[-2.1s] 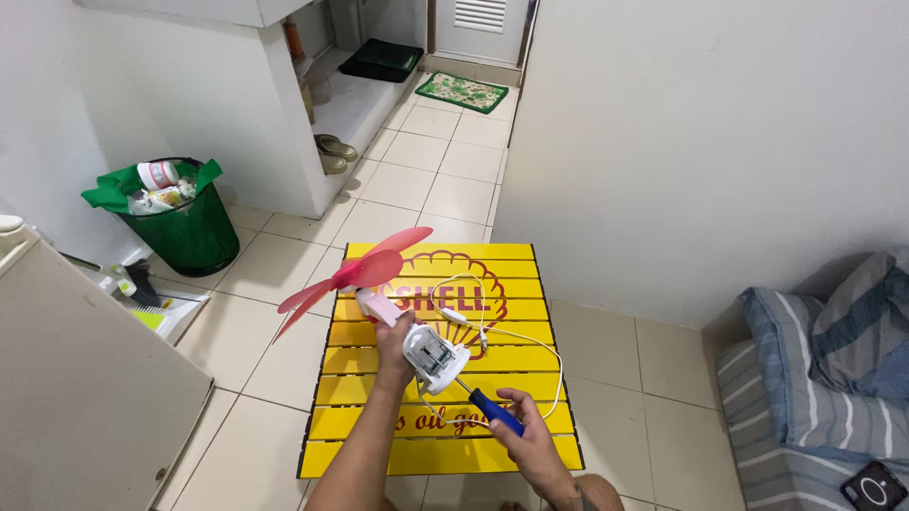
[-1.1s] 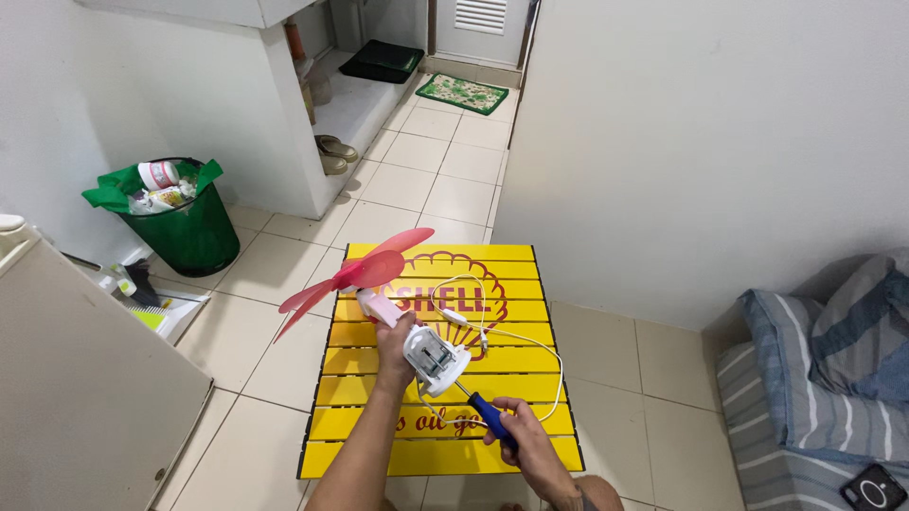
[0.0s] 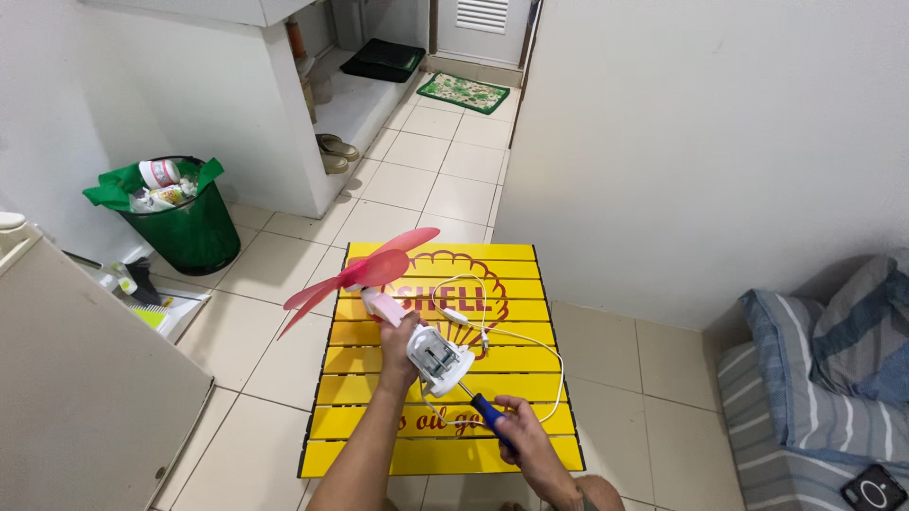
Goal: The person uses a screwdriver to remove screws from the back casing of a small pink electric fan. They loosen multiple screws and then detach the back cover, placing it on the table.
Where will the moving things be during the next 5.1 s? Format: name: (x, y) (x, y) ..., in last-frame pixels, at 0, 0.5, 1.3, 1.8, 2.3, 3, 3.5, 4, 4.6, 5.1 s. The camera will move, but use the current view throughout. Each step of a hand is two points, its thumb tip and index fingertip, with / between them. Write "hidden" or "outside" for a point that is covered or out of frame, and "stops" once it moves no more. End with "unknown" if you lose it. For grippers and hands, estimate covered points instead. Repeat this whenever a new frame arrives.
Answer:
right hand: (500, 421)/(495, 405) (495, 426)/(505, 397) (496, 418)/(493, 404) (491, 428)/(499, 400) (503, 419)/(504, 404) (499, 421)/(499, 403) (496, 425)/(504, 398) (497, 430)/(507, 391) (493, 425)/(502, 395) (496, 418)/(506, 399)

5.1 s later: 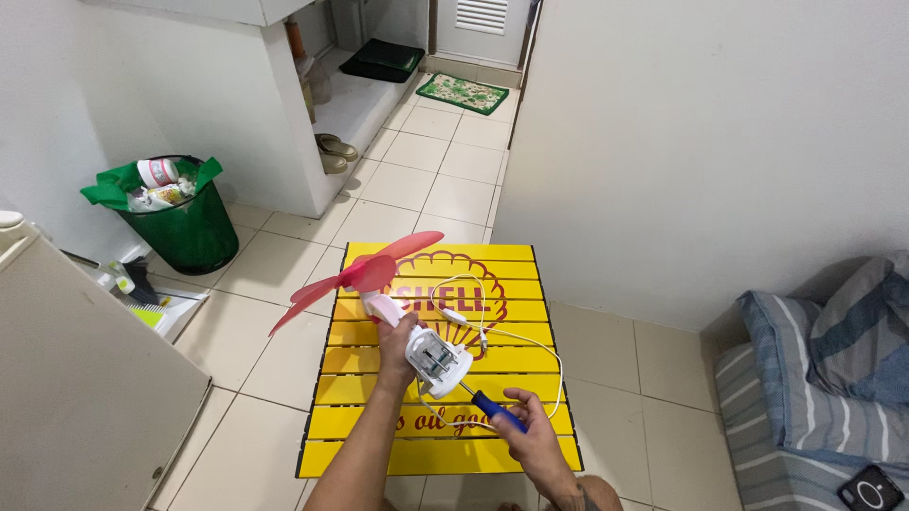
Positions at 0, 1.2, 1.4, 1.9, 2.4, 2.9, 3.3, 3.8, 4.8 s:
right hand: (497, 418)/(507, 398) (498, 422)/(504, 400) (495, 422)/(506, 393) (496, 427)/(507, 395) (493, 427)/(504, 400) (493, 426)/(499, 402) (487, 432)/(489, 412) stops

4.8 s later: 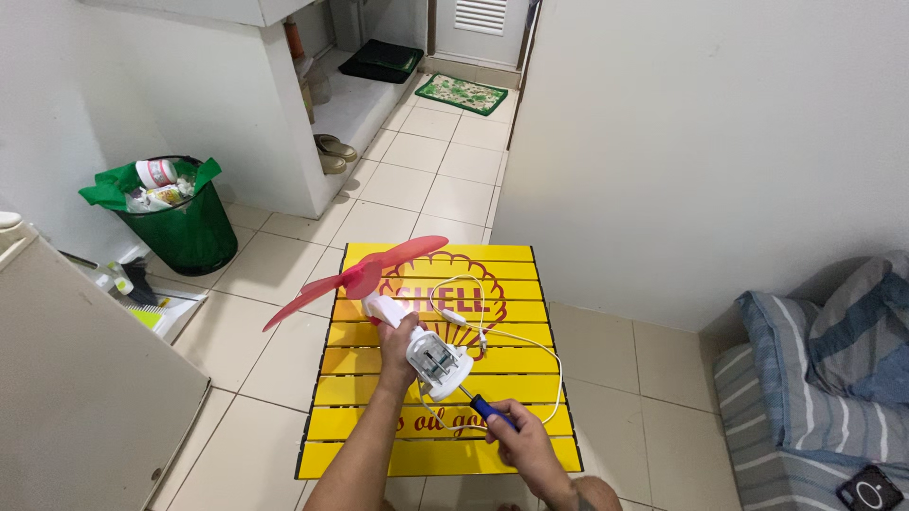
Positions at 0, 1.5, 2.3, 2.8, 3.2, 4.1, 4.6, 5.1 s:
small pink electric fan: (375, 299) (370, 296) (372, 296) (371, 297) (372, 294) (374, 293) (378, 295) (407, 289)
blue-handled screwdriver: (486, 410) (486, 406) (486, 407) (483, 409) (487, 410) (494, 406) (507, 396) (514, 394)
white fan clip base: (439, 365) (439, 362) (439, 363) (438, 363) (440, 363) (450, 362) (469, 348) (478, 342)
left hand: (412, 314)/(406, 316) (411, 311)/(408, 311) (410, 312)/(409, 313) (410, 311)/(409, 313) (410, 310)/(411, 311) (411, 306)/(410, 306) (418, 308)/(421, 311) (423, 314)/(425, 315)
right hand: (490, 416)/(485, 413) (506, 407)/(496, 403) (496, 415)/(499, 401) (491, 414)/(490, 408) (487, 423)/(490, 406) (502, 416)/(492, 406) (513, 407)/(507, 396) (519, 402)/(513, 391)

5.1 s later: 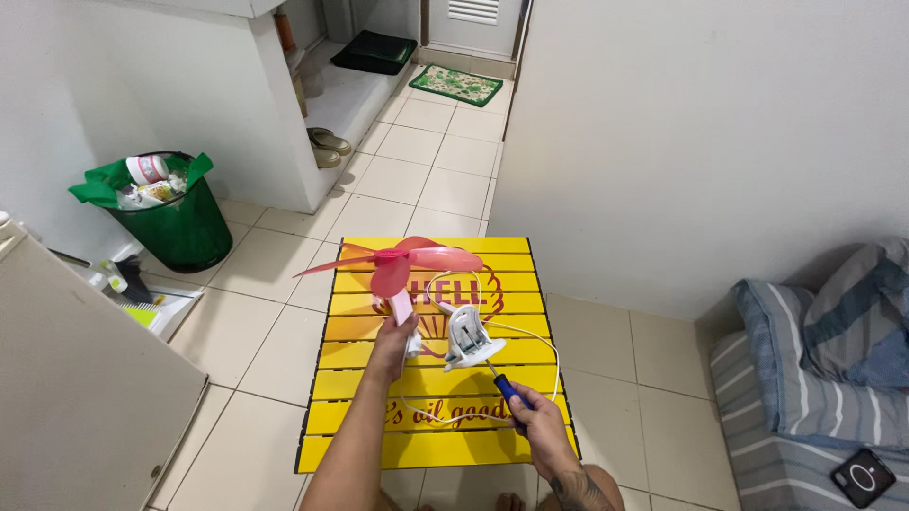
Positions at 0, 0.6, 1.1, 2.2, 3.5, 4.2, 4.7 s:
blue-handled screwdriver: (507, 390) (504, 390) (501, 389) (494, 385) (512, 366) stops
white fan clip base: (470, 339) (467, 339) (465, 339) (452, 337) (441, 338) stops
left hand: (415, 313)/(417, 314) (412, 332)/(385, 323) (415, 326)/(400, 321) (438, 324)/(436, 325) (426, 321)/(434, 316) (431, 325)/(435, 322) (421, 322)/(429, 319)
right hand: (511, 399)/(505, 388) (510, 398)/(502, 387) (507, 400)/(500, 388) (505, 393)/(495, 389) (521, 384)/(520, 363) stops

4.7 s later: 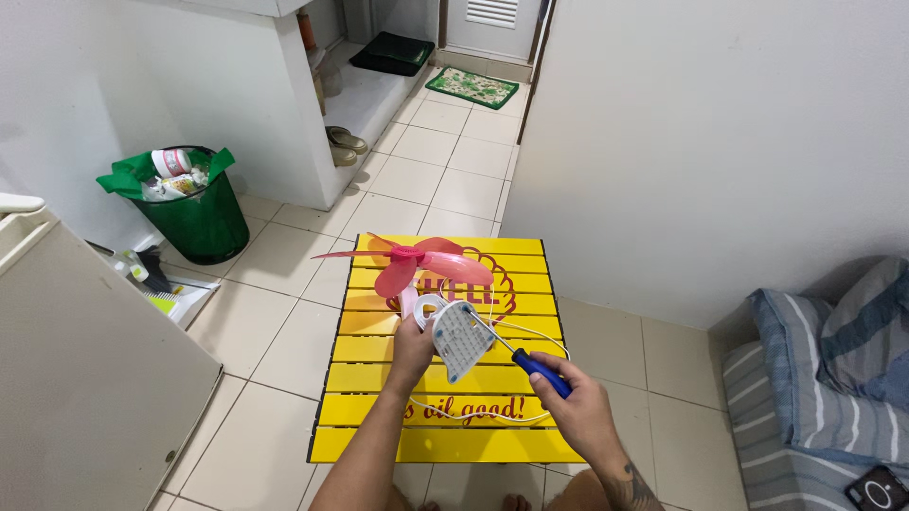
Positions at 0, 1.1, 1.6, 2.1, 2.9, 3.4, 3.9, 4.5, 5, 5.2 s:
right hand: (535, 378)/(535, 360) (542, 363)/(560, 343) (543, 365)/(558, 342) (536, 378)/(558, 339) (540, 376)/(565, 342) (541, 379)/(556, 344) (539, 381)/(555, 354) stops

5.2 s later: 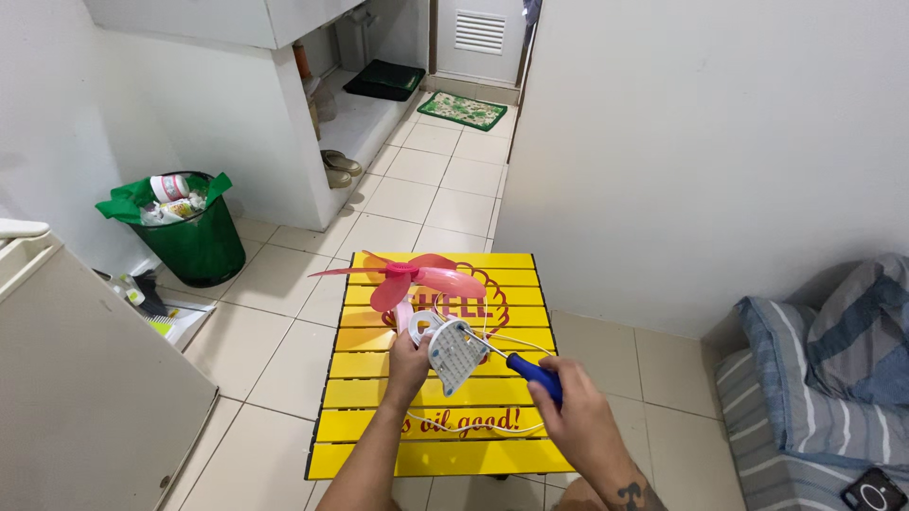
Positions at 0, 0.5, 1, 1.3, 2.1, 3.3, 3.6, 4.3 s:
blue-handled screwdriver: (520, 365) (516, 374) (503, 383) stops
right hand: (533, 383)/(546, 362) (537, 393)/(546, 377) (521, 401)/(526, 383) (522, 400)/(528, 385) (521, 396)/(533, 375) (521, 397)/(532, 374) (523, 415)/(529, 369) (525, 401)/(538, 375)

